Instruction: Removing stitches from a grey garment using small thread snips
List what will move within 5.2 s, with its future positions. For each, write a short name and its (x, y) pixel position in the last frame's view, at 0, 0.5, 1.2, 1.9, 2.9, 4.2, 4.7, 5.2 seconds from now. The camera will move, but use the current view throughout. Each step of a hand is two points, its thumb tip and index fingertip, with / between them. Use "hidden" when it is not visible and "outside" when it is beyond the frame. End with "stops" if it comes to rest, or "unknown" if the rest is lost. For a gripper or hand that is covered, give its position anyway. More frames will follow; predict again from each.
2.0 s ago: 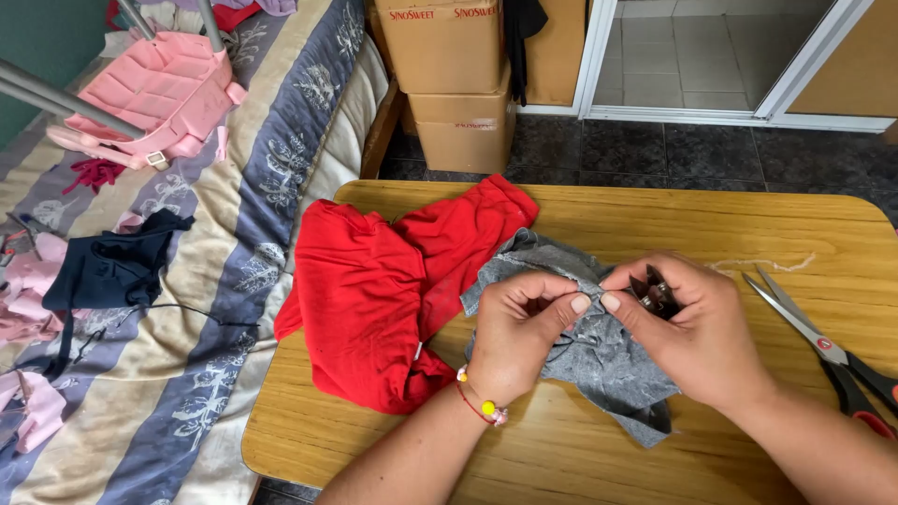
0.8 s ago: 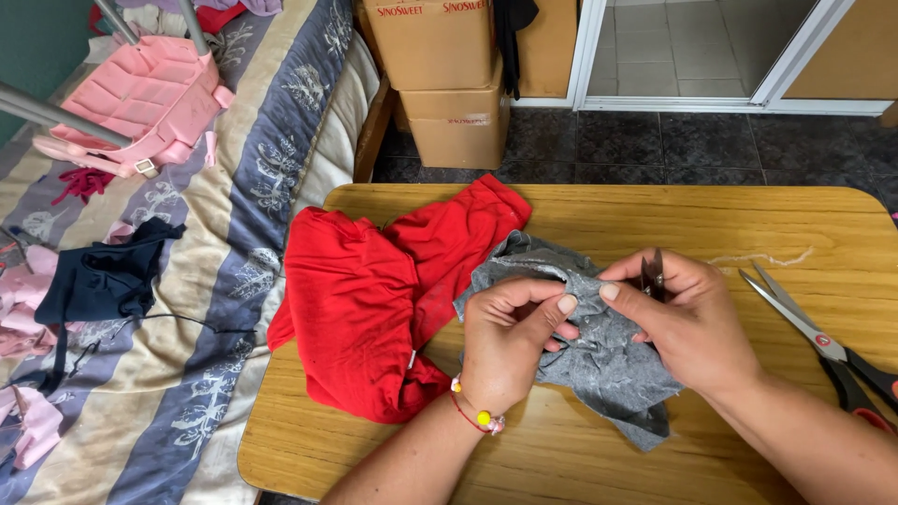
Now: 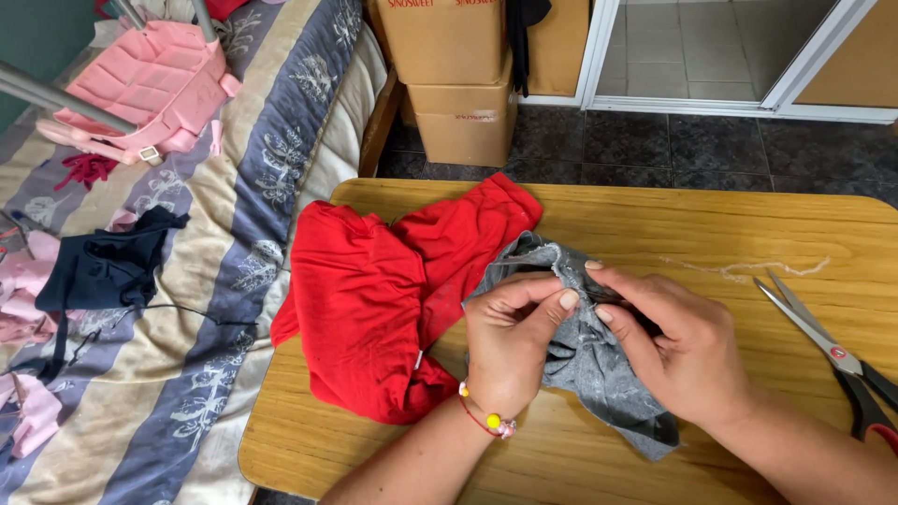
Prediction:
grey garment: (584, 341) (586, 342) (589, 342) (592, 344) (591, 345) (602, 343) stops
small dark thread snips: (617, 302) (620, 301) (620, 302) (618, 304) (620, 305) (669, 275) (649, 295) (654, 278)
left hand: (574, 297)/(569, 286) (576, 299)/(571, 288) (583, 301)/(577, 291) (588, 303)/(586, 303) (590, 305)/(583, 302) (583, 313)/(600, 304) (587, 305)/(579, 300) (586, 303)/(584, 301)
right hand: (603, 311)/(596, 272) (604, 310)/(595, 268) (604, 308)/(599, 267) (602, 312)/(598, 274) (601, 311)/(600, 274) (625, 283)/(633, 291) (611, 309)/(610, 292) (611, 295)/(614, 296)

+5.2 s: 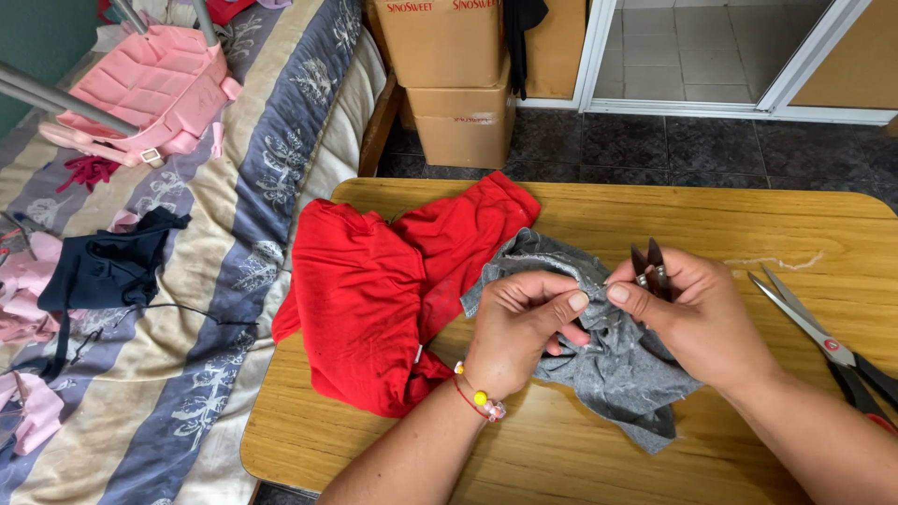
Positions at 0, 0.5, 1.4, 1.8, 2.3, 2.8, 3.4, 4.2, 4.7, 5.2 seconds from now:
small dark thread snips: (651, 272) (635, 276) (622, 296) (622, 296) (619, 296) (615, 294) (606, 293) (639, 275) (645, 271) (664, 277)
right hand: (609, 290)/(612, 290) (610, 286)/(616, 254) (604, 300)/(597, 263) (604, 299)/(598, 266) (602, 301)/(599, 268) (601, 305)/(596, 269) (601, 306)/(593, 267) (606, 286)/(595, 261) (605, 293)/(614, 286) (616, 276)/(628, 292)

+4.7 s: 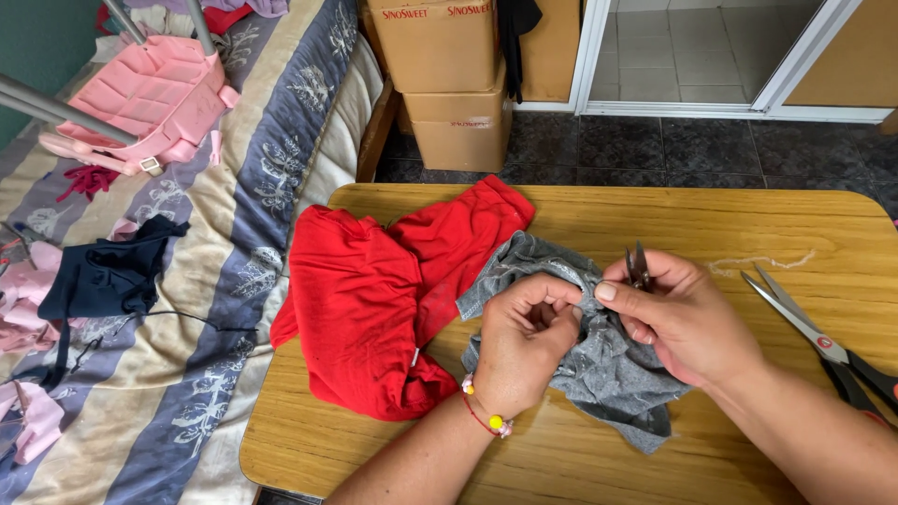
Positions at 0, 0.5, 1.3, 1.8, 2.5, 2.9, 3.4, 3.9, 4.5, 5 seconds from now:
small dark thread snips: (638, 272) (656, 277) (633, 292) (616, 303) (616, 304) (613, 303) (600, 296) stops
left hand: (575, 313)/(583, 307) (579, 298)/(573, 310) (568, 289)/(564, 290) (571, 289)/(570, 299) (575, 294)/(571, 298) stops
right hand: (599, 295)/(608, 287) (609, 278)/(621, 293) (601, 297)/(600, 245) (590, 306)/(586, 260) stops

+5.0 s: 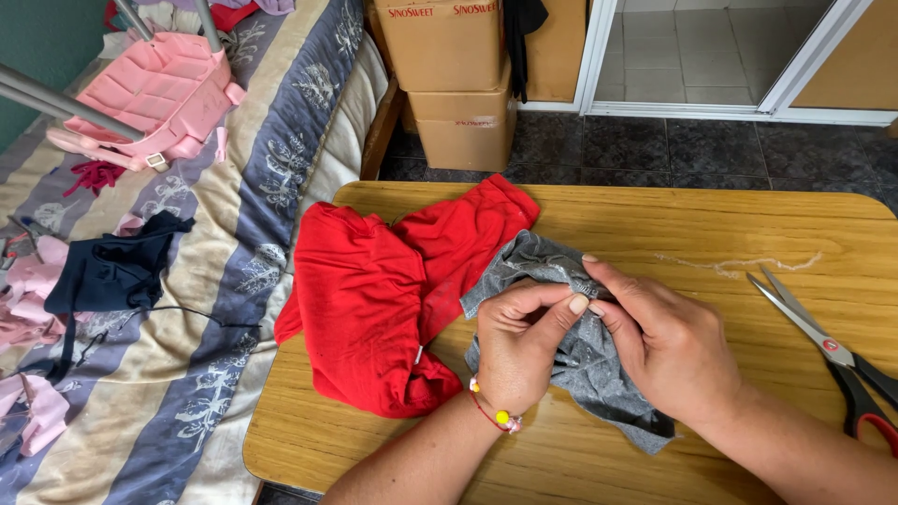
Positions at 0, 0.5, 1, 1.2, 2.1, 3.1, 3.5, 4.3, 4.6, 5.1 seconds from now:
grey garment: (588, 339) (591, 341) (595, 341) (598, 343) (601, 332) (579, 344) (571, 362) (583, 349) (583, 346) (574, 349)
small dark thread snips: (603, 295) (603, 296) (635, 275) (636, 273) (692, 247) (637, 287) (644, 310) (628, 289) (643, 287) (653, 295)
left hand: (582, 300)/(580, 296) (587, 302)/(587, 302) (589, 301)/(581, 294) (593, 306)/(592, 305) (552, 311)/(547, 285) (588, 309)/(579, 306) (585, 314)/(585, 327) (567, 319)/(587, 307) (572, 317)/(586, 299) (587, 312)/(583, 320)
right hand: (600, 307)/(594, 264) (602, 308)/(595, 264) (603, 292)/(585, 260) (606, 297)/(603, 289) (651, 257)/(654, 254) (602, 314)/(604, 297) (595, 322)/(603, 312) (603, 297)/(593, 296) (601, 305)/(608, 304) (600, 305)/(606, 305)

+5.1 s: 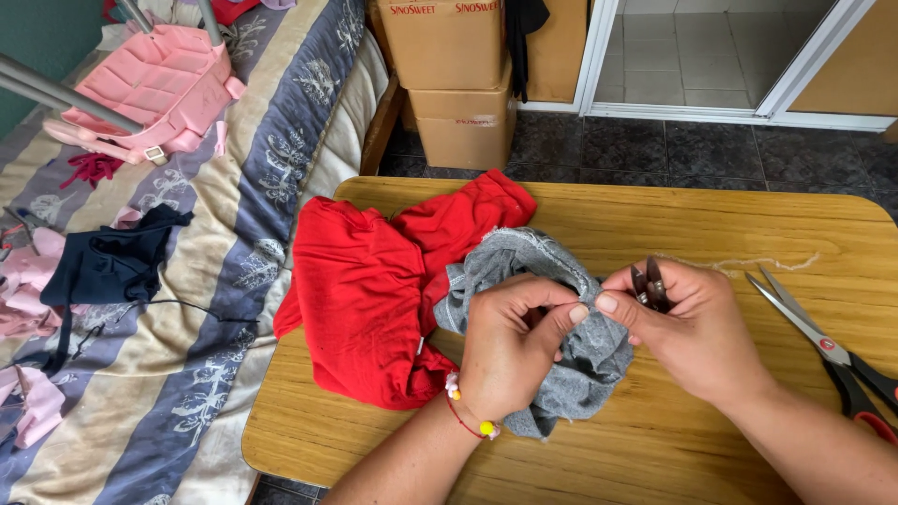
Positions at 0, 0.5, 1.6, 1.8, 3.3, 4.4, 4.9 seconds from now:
small dark thread snips: (651, 290) (648, 288) (616, 301) (616, 300) (611, 302) (649, 272) (641, 302)
left hand: (586, 306)/(582, 315) (586, 310)/(586, 315) (570, 300)/(560, 290) (572, 299)/(563, 291) (578, 302)/(573, 300) (586, 306)/(580, 313) (576, 297)/(571, 299)
right hand: (598, 301)/(604, 300) (598, 307)/(599, 307) (595, 311)/(590, 266) (593, 310)/(590, 263) (594, 310)/(588, 271) (610, 284)/(619, 296) (596, 313)/(599, 300)

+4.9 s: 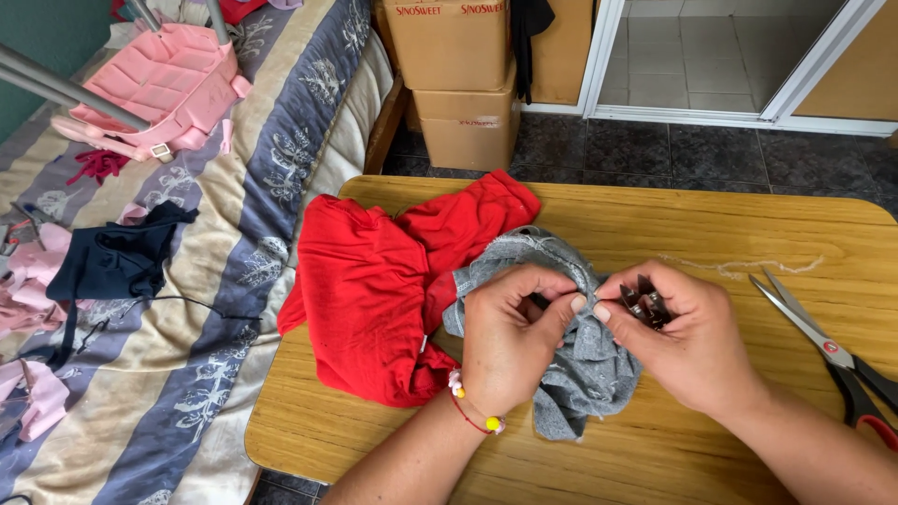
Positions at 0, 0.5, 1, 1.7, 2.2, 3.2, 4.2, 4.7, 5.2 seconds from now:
small dark thread snips: (645, 303) (653, 301) (655, 284) (620, 303) (620, 304) (622, 303) (625, 307) (624, 306) (625, 300)
right hand: (600, 313)/(603, 301) (604, 308)/(612, 297) (607, 293)/(622, 289) (596, 310)/(603, 292) (596, 309)/(602, 294) (599, 310)/(602, 295) (598, 309)/(612, 312) (597, 309)/(609, 308) (600, 308)/(609, 303)

